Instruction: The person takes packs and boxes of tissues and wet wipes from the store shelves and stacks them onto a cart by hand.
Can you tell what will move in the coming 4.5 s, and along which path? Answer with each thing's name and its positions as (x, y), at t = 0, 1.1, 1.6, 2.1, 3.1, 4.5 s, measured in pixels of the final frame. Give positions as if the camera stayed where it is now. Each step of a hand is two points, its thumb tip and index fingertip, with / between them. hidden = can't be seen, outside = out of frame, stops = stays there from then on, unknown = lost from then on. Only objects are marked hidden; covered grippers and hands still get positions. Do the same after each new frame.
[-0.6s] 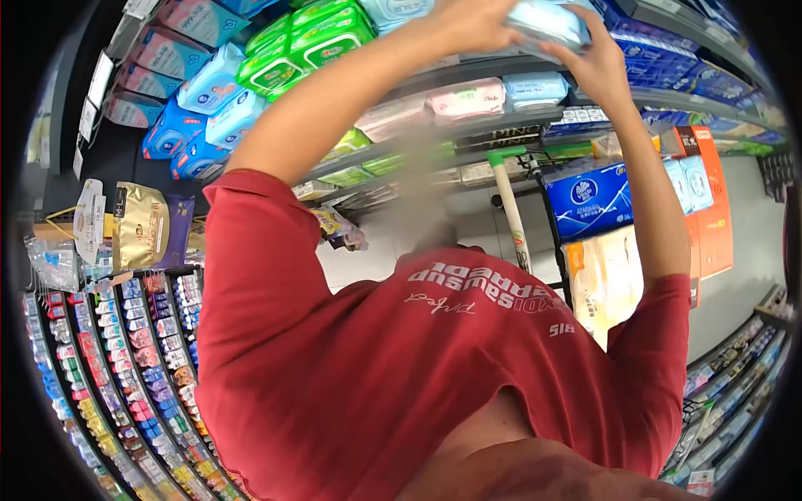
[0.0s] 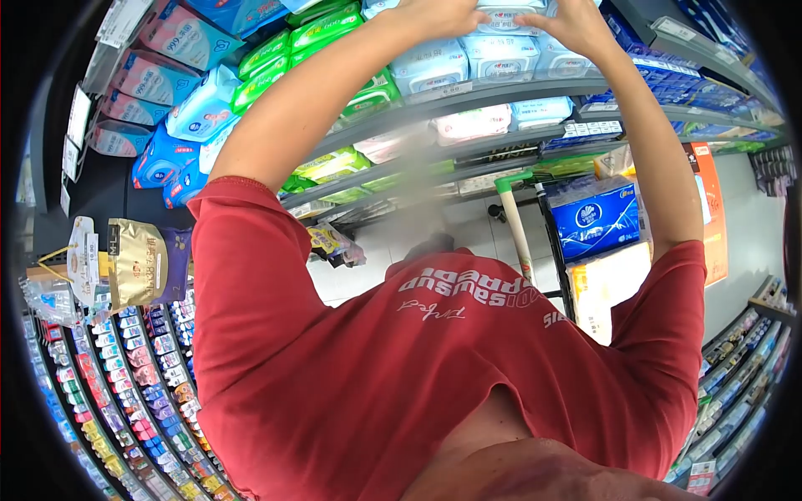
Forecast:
light blue wet wipes pack: hidden hidden (673, 199) (664, 216) (495, 68) (396, 31)
left hand: (479, 13)/outside (481, 12)/outside (569, 155)/(575, 145) (629, 243)/(631, 234) (478, 76)/(454, 24) (588, 170)/(603, 157)
right hand: (526, 18)/outside (528, 18)/outside (654, 190)/(672, 181) (654, 235)/(680, 228) (508, 81)/(524, 26) (688, 206)/(713, 199)

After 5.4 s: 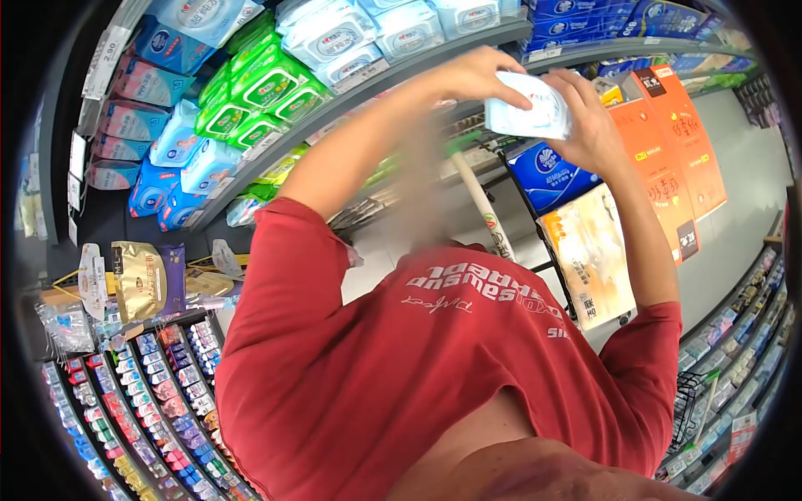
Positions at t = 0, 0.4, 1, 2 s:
light blue wet wipes pack: (528, 106) (438, 6) (409, 1) hidden
left hand: (533, 110)/(526, 82) (433, 2)/outside (387, 6)/outside (452, 437)/(455, 408)
right hand: (547, 129)/(548, 76) (445, 8)/outside (426, 12)/outside (490, 238)/(500, 220)

